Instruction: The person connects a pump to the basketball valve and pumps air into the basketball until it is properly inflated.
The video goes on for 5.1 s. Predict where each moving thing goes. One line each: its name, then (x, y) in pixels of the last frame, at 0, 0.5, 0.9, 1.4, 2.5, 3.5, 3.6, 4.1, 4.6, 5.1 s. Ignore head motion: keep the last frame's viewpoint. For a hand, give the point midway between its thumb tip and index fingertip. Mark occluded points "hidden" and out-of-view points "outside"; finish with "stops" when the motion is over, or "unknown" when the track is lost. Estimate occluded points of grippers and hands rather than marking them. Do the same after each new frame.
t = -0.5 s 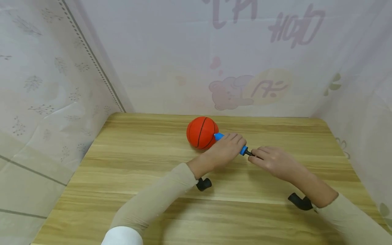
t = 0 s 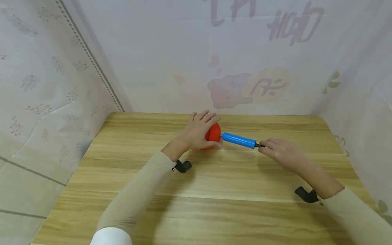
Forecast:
small orange basketball: (206, 133) (208, 134) (209, 134) (209, 134) (209, 134) (212, 135) stops
blue hand pump with black handle: (239, 141) (241, 140) (241, 142) (241, 146) (244, 143) (248, 144) (249, 144) (250, 144) (252, 146) (253, 147)
right hand: (258, 151) (256, 147) (253, 153) (246, 146) (224, 142) (230, 145) (230, 145) (232, 145) stops

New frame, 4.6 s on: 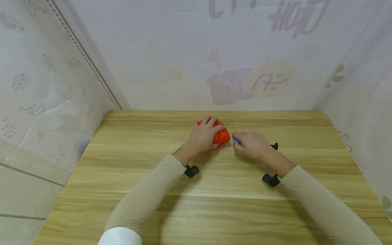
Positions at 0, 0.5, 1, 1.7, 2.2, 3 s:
blue hand pump with black handle: (253, 144) (254, 144) (256, 145) (258, 147) (301, 150) (273, 143)
right hand: (233, 144) (234, 144) (236, 145) (238, 147) (274, 147) (254, 143)

